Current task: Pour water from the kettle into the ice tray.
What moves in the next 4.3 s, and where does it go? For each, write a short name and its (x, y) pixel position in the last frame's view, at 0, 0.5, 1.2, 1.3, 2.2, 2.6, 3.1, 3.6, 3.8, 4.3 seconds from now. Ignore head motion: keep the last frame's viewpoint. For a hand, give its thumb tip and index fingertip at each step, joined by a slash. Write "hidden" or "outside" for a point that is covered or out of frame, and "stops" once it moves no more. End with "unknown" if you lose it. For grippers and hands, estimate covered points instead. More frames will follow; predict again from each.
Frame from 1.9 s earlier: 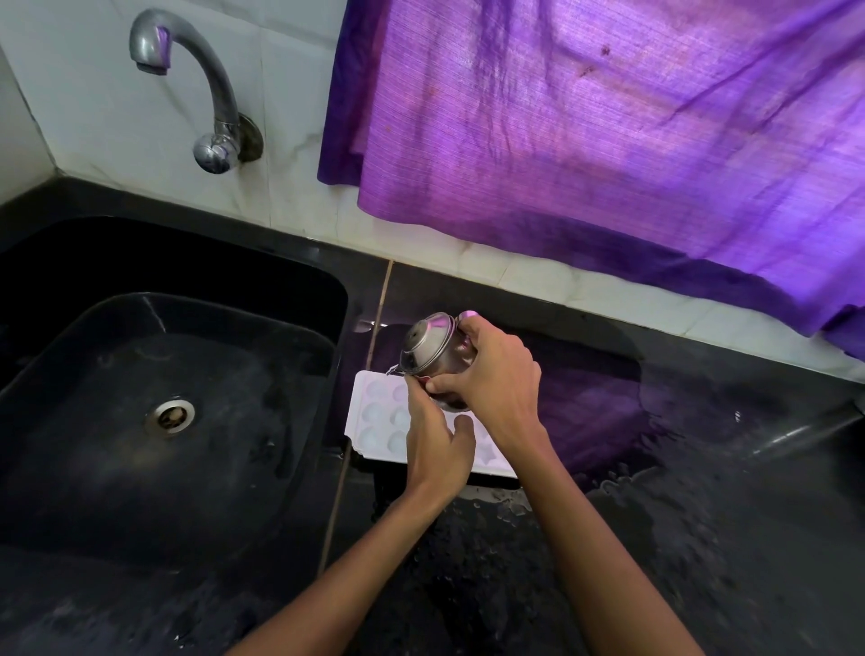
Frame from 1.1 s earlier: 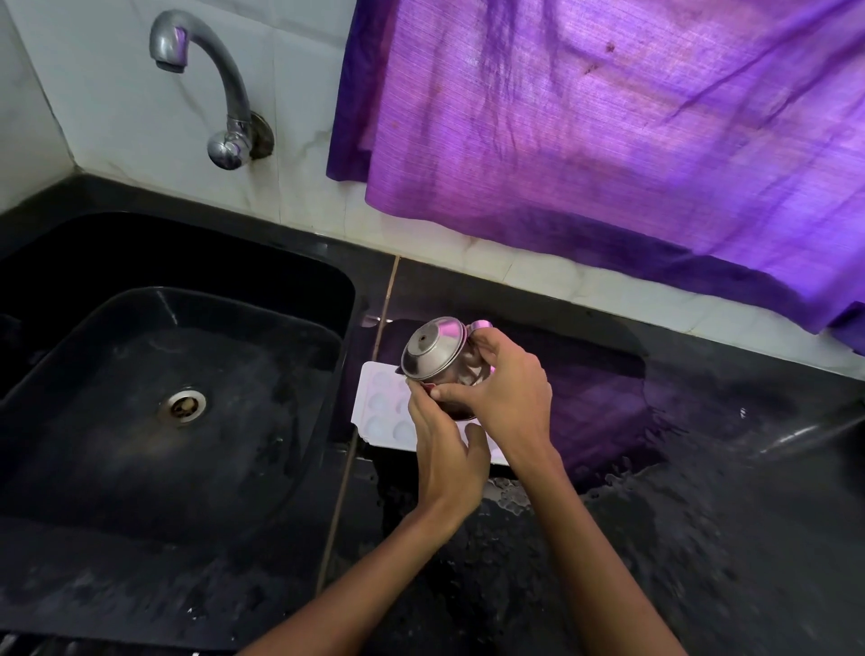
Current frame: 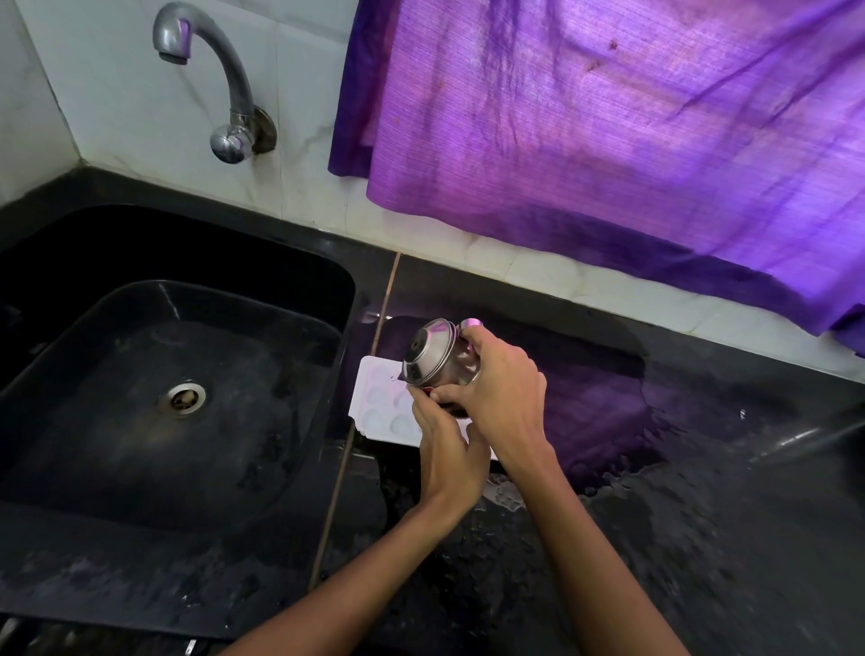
small steel kettle: (442, 358) (445, 352) (439, 370) (439, 380) (439, 383) (442, 379) (442, 377) (444, 372) (442, 361) (444, 321)
left hand: (484, 417)/(426, 367) (476, 414)/(422, 352) (467, 437)/(414, 375) (469, 449)/(419, 386) (473, 447)/(422, 386) (480, 447)/(426, 383) (475, 445)/(418, 378) (445, 424)/(406, 368) (430, 400)/(389, 352) (405, 345)/(403, 299)
right hand: (426, 391)/(457, 336) (428, 384)/(462, 334) (423, 409)/(456, 351) (421, 419)/(453, 361) (427, 419)/(454, 361) (431, 416)/(459, 358) (426, 415)/(460, 354) (431, 403)/(472, 343) (432, 393)/(479, 339) (438, 348)/(483, 306)

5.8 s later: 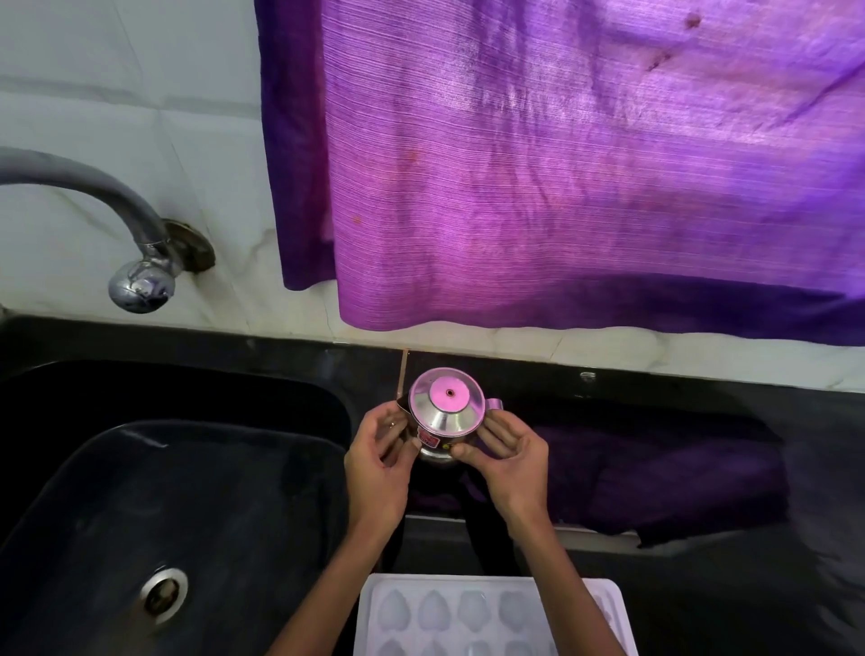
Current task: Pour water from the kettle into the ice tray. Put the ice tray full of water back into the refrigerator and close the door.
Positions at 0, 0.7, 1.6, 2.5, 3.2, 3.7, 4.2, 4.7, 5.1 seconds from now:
white plastic ice tray: (493, 633) (493, 633) (493, 633) (498, 646) outside outside outside outside outside
left hand: (419, 440)/(406, 406) (398, 465)/(383, 425) outside/(302, 617) outside/(353, 649) outside outside outside outside outside
right hand: (450, 453)/(479, 407) (468, 470)/(487, 428) outside/(681, 610) outside/(630, 653) outside outside outside outside outside

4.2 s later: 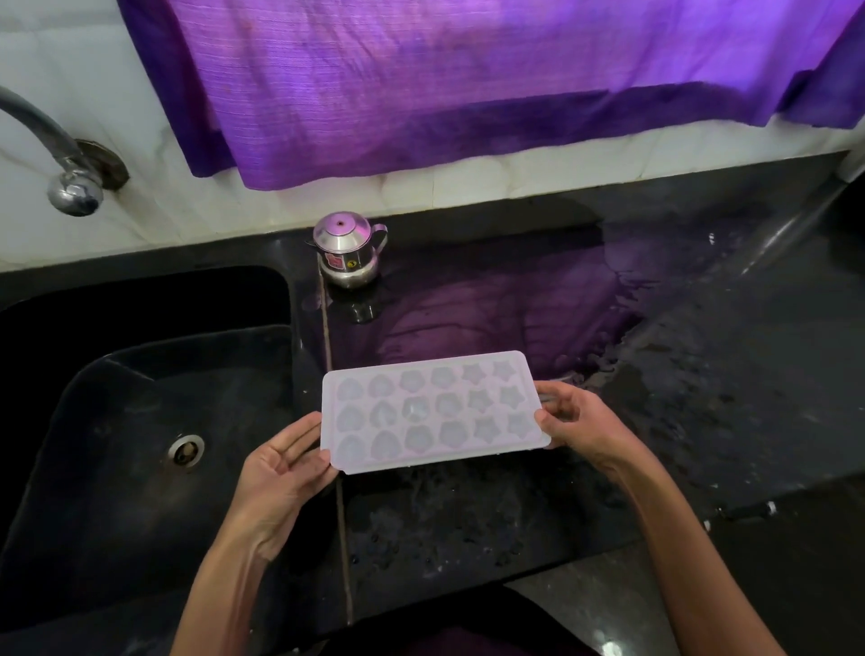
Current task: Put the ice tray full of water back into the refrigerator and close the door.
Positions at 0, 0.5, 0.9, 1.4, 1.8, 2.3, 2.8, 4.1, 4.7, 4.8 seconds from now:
white plastic ice tray: (432, 411) (447, 464) (507, 565) outside outside outside hidden hidden hidden hidden
left hand: (328, 459)/(324, 417) (333, 470)/(348, 429) (393, 508)/(420, 477) (552, 620)/(598, 598) outside outside unknown
right hand: (533, 415)/(519, 391) (549, 521)/(551, 484) outside outside outside unknown

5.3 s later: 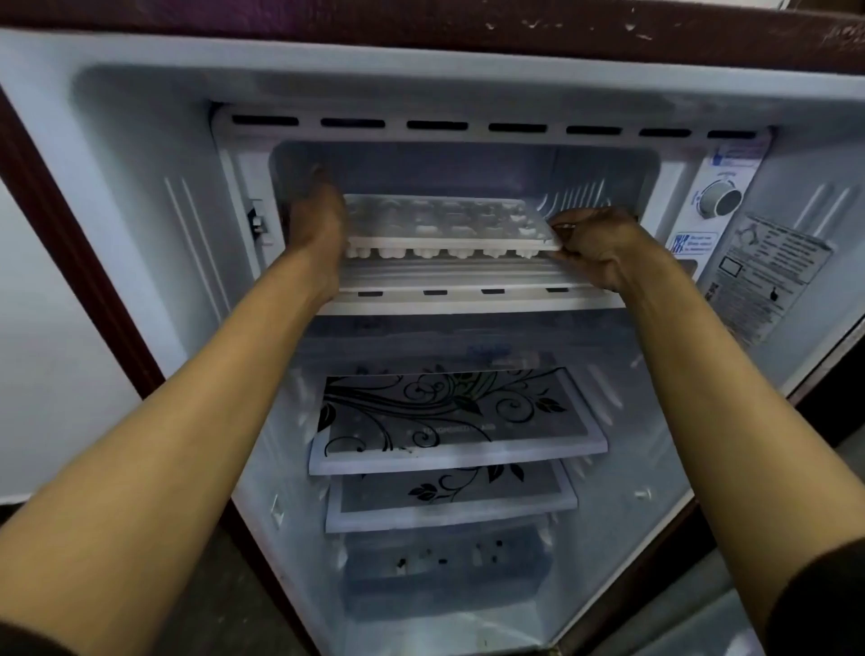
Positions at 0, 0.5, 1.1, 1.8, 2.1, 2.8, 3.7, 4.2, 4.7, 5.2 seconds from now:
maroon refrigerator door: (716, 615) (716, 615) (716, 615) (716, 615) (716, 615) (716, 615) (716, 615) (716, 615) outside outside
left hand: (314, 162)/(337, 197) (302, 174)/(317, 197) (309, 161)/(327, 199) (419, 241)/(374, 204) (463, 352)/(394, 274) outside unknown
right hand: (547, 239)/(532, 225) (529, 236)/(514, 225) (529, 242)/(514, 231) (528, 248)/(535, 226) (528, 340)/(556, 272) unknown

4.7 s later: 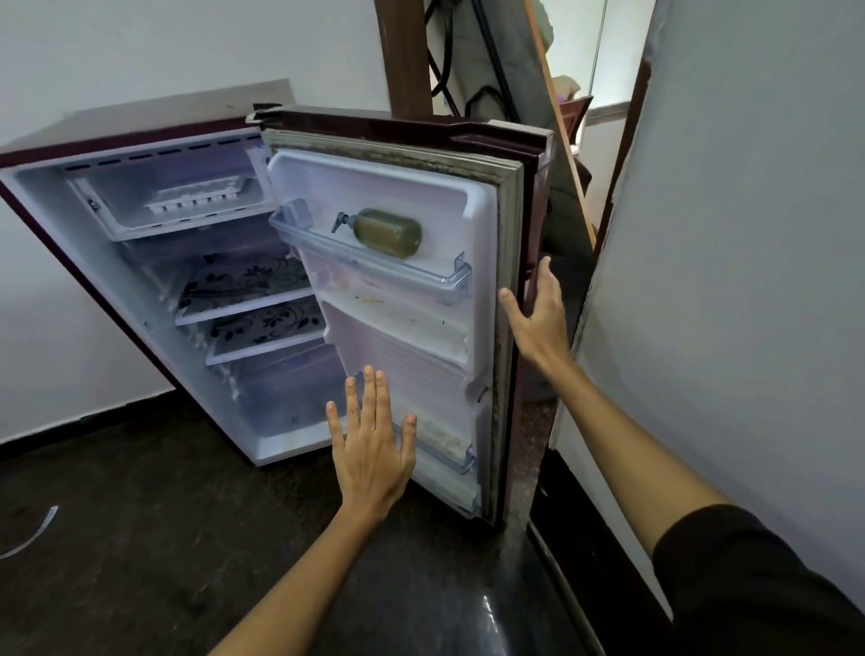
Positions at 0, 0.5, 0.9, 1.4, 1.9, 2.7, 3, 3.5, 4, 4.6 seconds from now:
maroon refrigerator door: (412, 311) (408, 313) (391, 324) (357, 350) (348, 353) (272, 362) (217, 345) (154, 322) (122, 294) (137, 256)
left hand: (407, 408)/(370, 374) (419, 408)/(382, 376) (397, 427)/(358, 393) (349, 463)/(305, 428) (322, 474)/(274, 443) (259, 491)/(207, 468) (184, 471)/(123, 453) (61, 407)/outside (35, 363)/outside (49, 315)/(6, 276)
right hand: (503, 288)/(546, 255) (477, 299)/(531, 262) (437, 338)/(494, 294) (458, 337)/(479, 315) (420, 332)/(448, 295) (290, 375)/(302, 347) (186, 395)/(208, 366) (60, 387)/(91, 360) (11, 350)/(43, 335) (14, 300)/(44, 292)

